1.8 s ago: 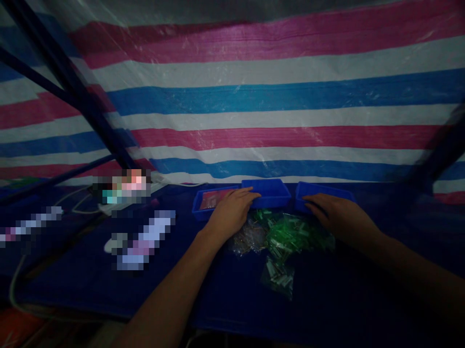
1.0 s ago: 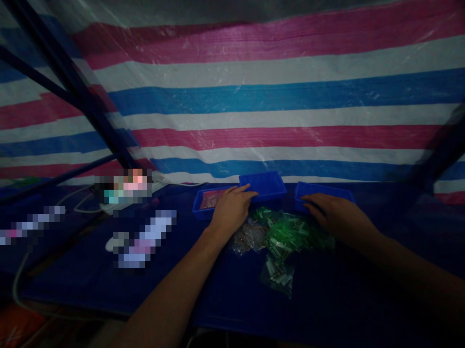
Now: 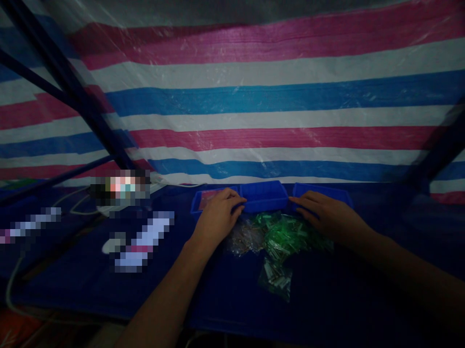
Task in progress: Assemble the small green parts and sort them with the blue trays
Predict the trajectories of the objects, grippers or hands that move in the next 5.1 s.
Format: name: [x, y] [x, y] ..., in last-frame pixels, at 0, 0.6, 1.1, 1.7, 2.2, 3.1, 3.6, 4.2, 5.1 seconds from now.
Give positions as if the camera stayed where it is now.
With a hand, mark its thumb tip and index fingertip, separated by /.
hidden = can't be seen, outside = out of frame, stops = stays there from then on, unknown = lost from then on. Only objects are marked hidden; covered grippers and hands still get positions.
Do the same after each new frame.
blue plastic tray: [215, 202] [217, 202] [219, 203] [227, 203] stops
bunch of pink plastic packets: [209, 198] [209, 198] [209, 198] [209, 198] [209, 198] [232, 197] [233, 196] [233, 196] [230, 189]
left hand: [243, 206]/[248, 201] [244, 206]/[251, 204] [246, 207]/[253, 205] [247, 208]/[254, 205] [229, 196]/[223, 192] [239, 200]/[220, 189] [238, 201]/[222, 191] [237, 203]/[224, 192] [231, 191]/[224, 175]

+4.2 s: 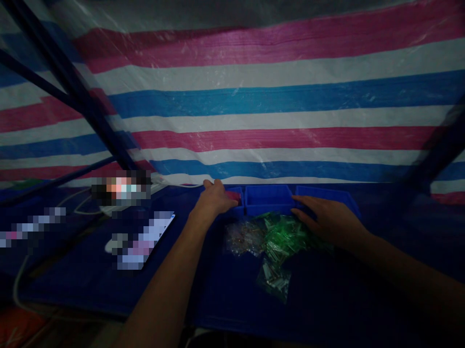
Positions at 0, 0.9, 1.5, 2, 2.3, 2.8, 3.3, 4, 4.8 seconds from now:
bunch of pink plastic packets: [232, 196] [229, 190] [191, 219] [199, 242] [202, 247] [207, 248] [214, 247] [225, 254] [232, 261]
left hand: [237, 203]/[224, 192] [230, 191]/[223, 175] [198, 219]/[174, 212] [208, 254]/[187, 241] [213, 274]/[199, 251] [225, 275]/[221, 249] [239, 262]/[233, 240] [227, 262]/[206, 235] [247, 210]/[254, 199]

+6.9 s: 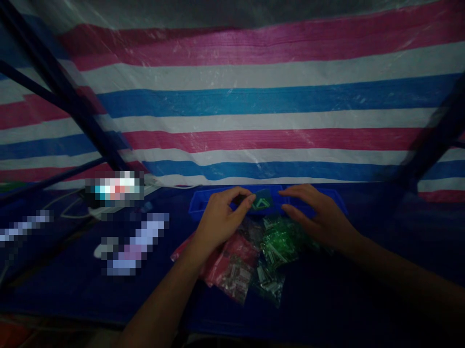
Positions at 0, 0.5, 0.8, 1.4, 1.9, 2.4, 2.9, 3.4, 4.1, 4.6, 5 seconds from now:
small green packet of parts: [262, 200] [275, 201] [284, 199] [268, 201] [265, 199] [275, 209] [270, 201] [273, 206] [271, 198] [257, 187] [254, 204]
left hand: [255, 199]/[257, 201] [274, 206]/[271, 196] [270, 206]/[268, 191] [269, 206]/[269, 199] [267, 204]/[273, 198] [272, 210]/[266, 194] [273, 209]/[276, 206] [265, 211]/[272, 204] [278, 215]/[278, 202] [249, 197]/[257, 188] [257, 210]/[255, 205]
right hand: [284, 210]/[278, 196] [275, 209]/[275, 205] [288, 208]/[292, 202] [286, 213]/[281, 203] [286, 212]/[279, 202] [283, 211]/[284, 204] [282, 216]/[277, 208] [284, 213]/[281, 207] [289, 212]/[278, 207] [284, 216]/[274, 209] [275, 229]/[266, 220]

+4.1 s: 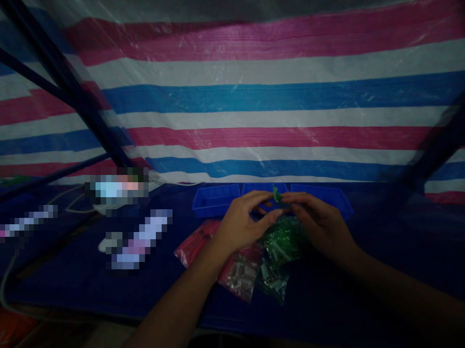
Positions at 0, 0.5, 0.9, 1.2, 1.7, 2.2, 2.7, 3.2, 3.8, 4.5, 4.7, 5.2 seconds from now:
small green packet of parts: [276, 195] [262, 184] [258, 201] hidden hidden hidden hidden hidden hidden hidden hidden hidden
small green packet of parts: hidden hidden hidden hidden [284, 220] [280, 206] [286, 200] [278, 203] [279, 196] [281, 206] [282, 206] [278, 204]
left hand: [283, 212]/[282, 199] [253, 193]/[261, 184] [261, 207]/[258, 203] [262, 203]/[263, 201] [279, 215]/[282, 205] [278, 212]/[278, 190] [288, 221]/[288, 202] [280, 210]/[281, 202] [285, 213]/[286, 200] [279, 215]/[280, 209] [280, 217]/[280, 209] [278, 213]/[277, 208]
right hand: [294, 209]/[283, 204] [289, 213]/[278, 206] [280, 226]/[270, 217] [270, 256]/[259, 234] [279, 220]/[277, 215] [283, 213]/[285, 199] [289, 204]/[291, 199] [286, 210]/[286, 199] [284, 216]/[282, 202] stops

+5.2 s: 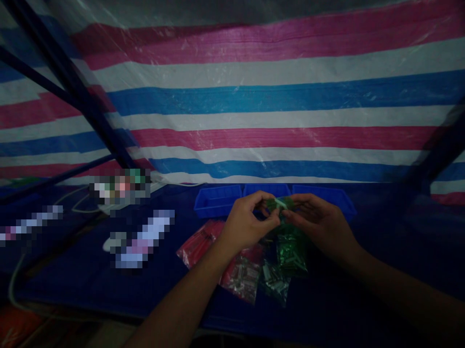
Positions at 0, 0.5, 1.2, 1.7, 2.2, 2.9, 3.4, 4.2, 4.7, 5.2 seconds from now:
small green packet of parts: [280, 205] [280, 206] [275, 198] [277, 197] [274, 199] [279, 193] [268, 190] hidden hidden hidden
small green packet of parts: [276, 283] [276, 283] [276, 283] [276, 283] [276, 283] [276, 283] [276, 283] [276, 283] [275, 268] [276, 262]
left hand: [280, 213]/[279, 209] [279, 213]/[281, 211] [276, 207]/[279, 205] [286, 216]/[281, 201] [282, 213]/[276, 204] [272, 200]/[270, 188] [265, 197]/[266, 182] [268, 204]/[269, 202] [269, 208]/[272, 206] [271, 209]/[273, 208]
right hand: [285, 215]/[286, 205] [286, 216]/[288, 208] [286, 216]/[283, 210] [290, 214]/[286, 208] [296, 208]/[286, 203] [293, 205]/[286, 199] [284, 223]/[274, 214] [272, 251]/[262, 236] [271, 263]/[263, 259] [271, 284]/[262, 261]

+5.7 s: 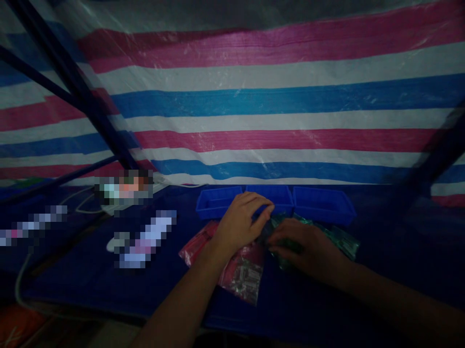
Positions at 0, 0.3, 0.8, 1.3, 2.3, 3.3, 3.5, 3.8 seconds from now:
small green packet of parts: [283, 249] [284, 223] [284, 211] [283, 209] [277, 209] [282, 208] [284, 211] [286, 206]
left hand: [273, 210]/[276, 206] [279, 229]/[288, 197] [279, 221]/[281, 195] [281, 217]/[280, 198] [276, 208]/[275, 197] [281, 212]/[277, 200] [282, 215]/[278, 200] [284, 216]/[279, 196]
right hand: [273, 248]/[270, 246] [286, 223]/[288, 212] [285, 217]/[288, 206] [288, 214]/[290, 206] [294, 208]/[289, 205] [286, 217]/[288, 206] [286, 218]/[288, 207] [289, 214]/[293, 204]

